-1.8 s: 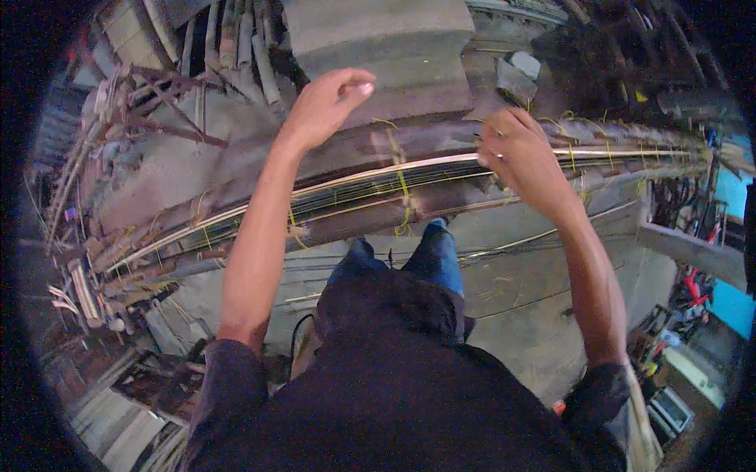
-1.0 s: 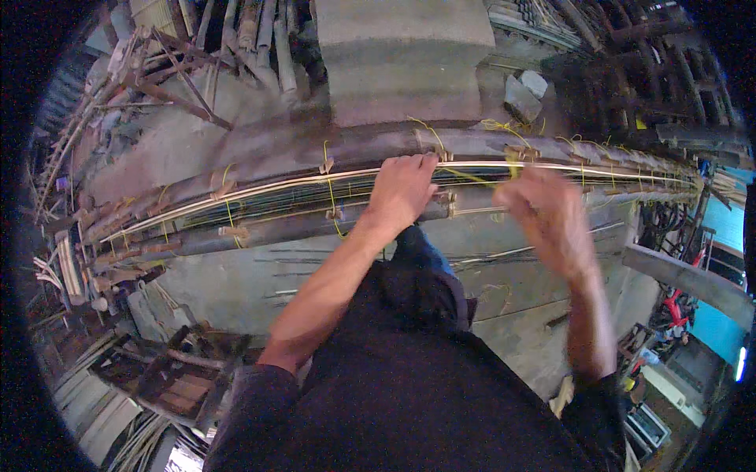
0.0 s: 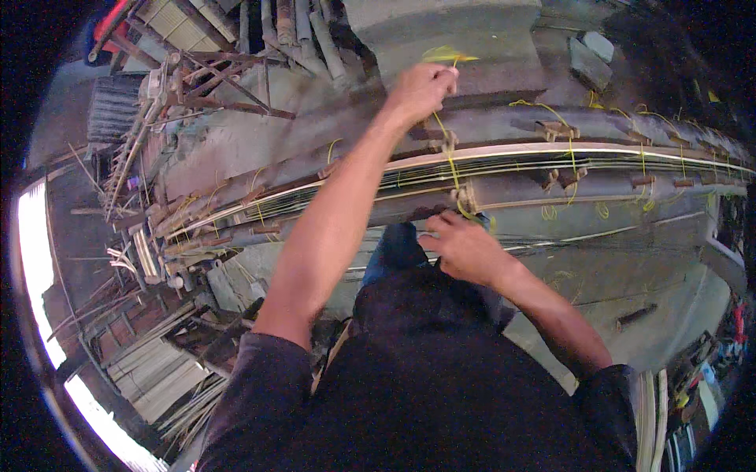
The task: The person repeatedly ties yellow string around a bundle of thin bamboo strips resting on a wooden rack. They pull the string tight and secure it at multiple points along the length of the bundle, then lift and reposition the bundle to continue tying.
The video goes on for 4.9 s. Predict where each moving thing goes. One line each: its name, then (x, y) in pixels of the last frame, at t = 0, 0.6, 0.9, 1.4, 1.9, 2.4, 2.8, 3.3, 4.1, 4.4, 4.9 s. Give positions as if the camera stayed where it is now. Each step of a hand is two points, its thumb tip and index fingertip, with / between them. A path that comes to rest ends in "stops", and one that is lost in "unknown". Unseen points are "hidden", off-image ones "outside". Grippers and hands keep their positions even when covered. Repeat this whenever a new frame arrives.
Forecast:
yellow string: (331, 156) (292, 263) (294, 166) (335, 193) (328, 191) stops
yellow string: (260, 212) (260, 212) (260, 212) (260, 212) (282, 205) (234, 205) (252, 226) (258, 212) stops
yellow string: (215, 227) (215, 227) (215, 227) (215, 227) (215, 227) (215, 227) (215, 227) (215, 227) (211, 202) (222, 229) (229, 216)
left hand: (449, 72)/(440, 87) (344, 185)/(342, 174) (344, 178)/(341, 176) (345, 101)/(344, 126) (249, 154)/(259, 146) (276, 202)/(278, 194) (227, 208)/(242, 207) (214, 150)/(223, 145) (229, 218)/(231, 209) (222, 219)/(226, 216) (229, 173)/(232, 178)
right hand: (439, 257)/(426, 240) (233, 231)/(232, 211) (291, 135)/(289, 124) (360, 185)/(350, 172) (295, 255)/(301, 248) (243, 162)/(254, 152) (277, 269)/(276, 264) (387, 332)/(404, 310) (204, 185)/(212, 172) (216, 271)/(219, 267) (203, 263)/(201, 245)

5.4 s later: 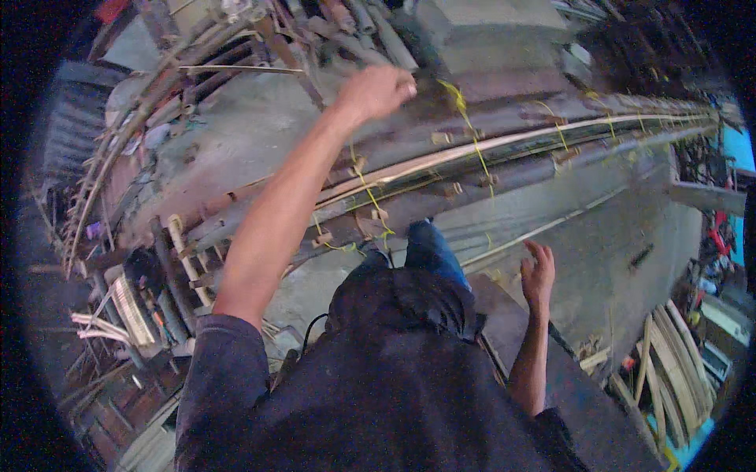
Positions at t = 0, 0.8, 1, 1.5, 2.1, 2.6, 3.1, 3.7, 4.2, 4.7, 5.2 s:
yellow string: (370, 195) (370, 195) (375, 207) (340, 170) (355, 185) (364, 194) (364, 194) (364, 194) (364, 194) (364, 194) hidden
yellow string: (317, 224) (317, 224) (317, 224) (317, 224) (317, 224) (317, 224) (291, 241) (326, 222) (311, 206) (300, 217) hidden
left hand: (413, 88)/(404, 84) (321, 166)/(322, 157) (358, 193)/(356, 181) (370, 181)/(366, 180) (343, 112)/(339, 141) (263, 141)/(272, 141) (303, 210)/(300, 192) (304, 209)/(312, 207) (289, 118)/(286, 144) (288, 120)/(290, 138) (373, 88)/(376, 84)
right hand: (528, 252)/(532, 243) (424, 213)/(423, 207) (390, 264)/(386, 257) (337, 132)/(339, 112) (368, 278)/(359, 269) (426, 194)/(427, 191) (246, 245)/(248, 229) (316, 293)/(307, 285) (391, 160)/(391, 158) (426, 274)/(426, 267) (509, 312)/(515, 304)

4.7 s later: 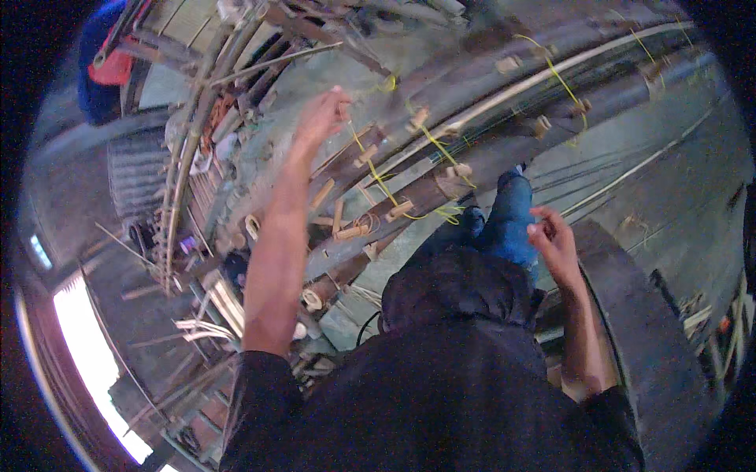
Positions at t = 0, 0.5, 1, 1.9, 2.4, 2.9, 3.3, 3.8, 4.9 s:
long dark bamboo strip: hidden hidden (628, 198) (690, 171) hidden hidden hidden outside outside
left hand: (338, 87)/(349, 104) (412, 24)/(416, 21) (679, 33)/(667, 18) (706, 81)/(696, 57) (641, 226)/(636, 221) (641, 120)/(633, 112) (610, 104)/(594, 91) (470, 75)/(442, 68) unknown
right hand: (530, 229)/(529, 220) (620, 268)/(626, 259) (613, 197)/(610, 201) (677, 185)/(674, 187) unknown

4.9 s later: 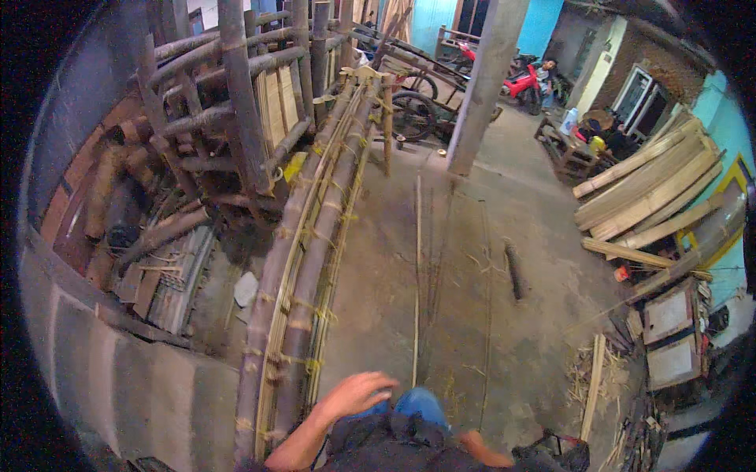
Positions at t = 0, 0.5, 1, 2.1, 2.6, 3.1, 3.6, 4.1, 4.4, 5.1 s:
long dark bamboo strip: (287, 277) (287, 277) (349, 119) (350, 104) (355, 112) (356, 115) hidden hidden hidden hidden
yellow string: hidden hidden (359, 106) (362, 106) (369, 87) (357, 101) (365, 109) stops
left hand: (389, 396)/(396, 384) (427, 214)/(429, 216) (352, 109)/(346, 110) (357, 101)/(355, 104) (366, 102)/(361, 102) (366, 99)/(364, 103) (334, 98)/(336, 105) (369, 83)/(367, 87) (369, 87)/(368, 89) (338, 81)/(340, 85)
right hand: (457, 435)/(460, 436) (447, 317)/(448, 325) (374, 119)/(372, 118) (385, 102)/(381, 106) (376, 72)/(374, 73) (343, 89)/(346, 89) (392, 109)/(390, 110) (388, 79)/(387, 82) (347, 74)/(345, 78) (392, 94)/(386, 95)

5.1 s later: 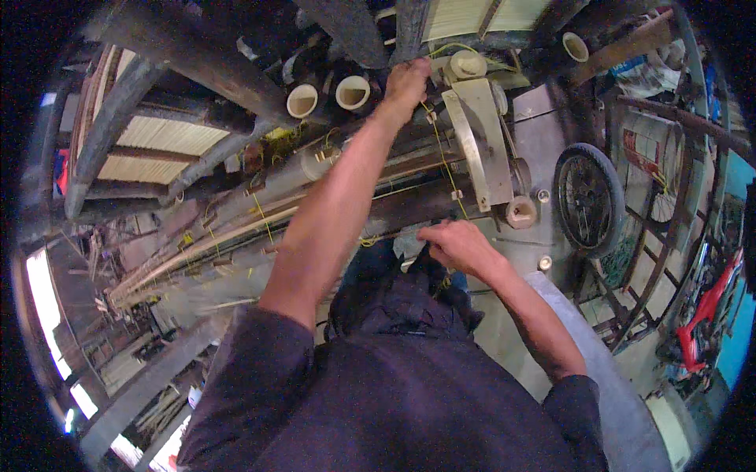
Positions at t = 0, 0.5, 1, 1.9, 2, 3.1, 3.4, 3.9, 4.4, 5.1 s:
yellow string: (446, 165) (422, 170) (422, 170) (422, 170) (422, 170) hidden hidden hidden hidden hidden
yellow string: (263, 218) (263, 218) (282, 194) (361, 189) stops
yellow string: (215, 245) (215, 245) (215, 245) (215, 245) (215, 245) (225, 246) (238, 236) (212, 261) (173, 280) (200, 262)
left hand: (417, 63)/(423, 71) (242, 163)/(245, 155) (289, 218)/(290, 217) (230, 158)/(238, 151) (220, 168)/(227, 161) (227, 238)/(233, 237) (228, 176)/(237, 185) (205, 234)/(209, 230) (196, 255)/(195, 247) (183, 223)/(193, 225)
right hand: (435, 249)/(421, 233) (319, 283)/(324, 267) (239, 172)/(244, 161) (338, 223)/(336, 232) (327, 246)/(326, 255) (238, 293)/(239, 290) (251, 290)/(251, 288) (282, 334)/(290, 320) (145, 283)/(144, 273) (223, 296)/(221, 291)

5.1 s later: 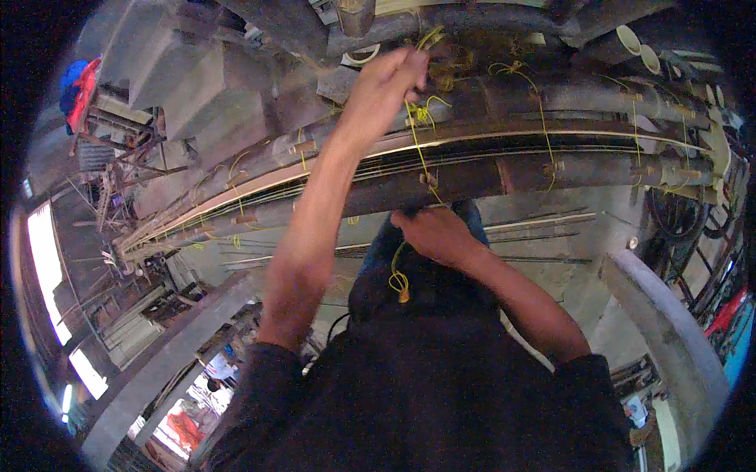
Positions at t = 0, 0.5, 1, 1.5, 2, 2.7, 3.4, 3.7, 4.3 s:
yellow string: (421, 159) (427, 150) (427, 150) (429, 151) (435, 141) (427, 146) (418, 151) stops
yellow string: (302, 159) (302, 159) (302, 159) (302, 159) (302, 159) (293, 209) (328, 184) (334, 171) (258, 200)
left hand: (419, 72)/(427, 87) (330, 75)/(339, 73) (359, 116)/(368, 107) (444, 74)/(439, 79) (413, 60)/(405, 58) (307, 173)/(310, 168) (287, 131)/(303, 142) (329, 89)/(327, 97) (215, 142)/(233, 127)
right hand: (405, 236)/(397, 228) (424, 115)/(427, 106) (445, 126)/(445, 113) (455, 197)/(458, 197) (458, 134)/(453, 119) (244, 208)/(247, 203) (312, 247)/(311, 238) (322, 224)/(305, 207) (283, 264)/(288, 251)

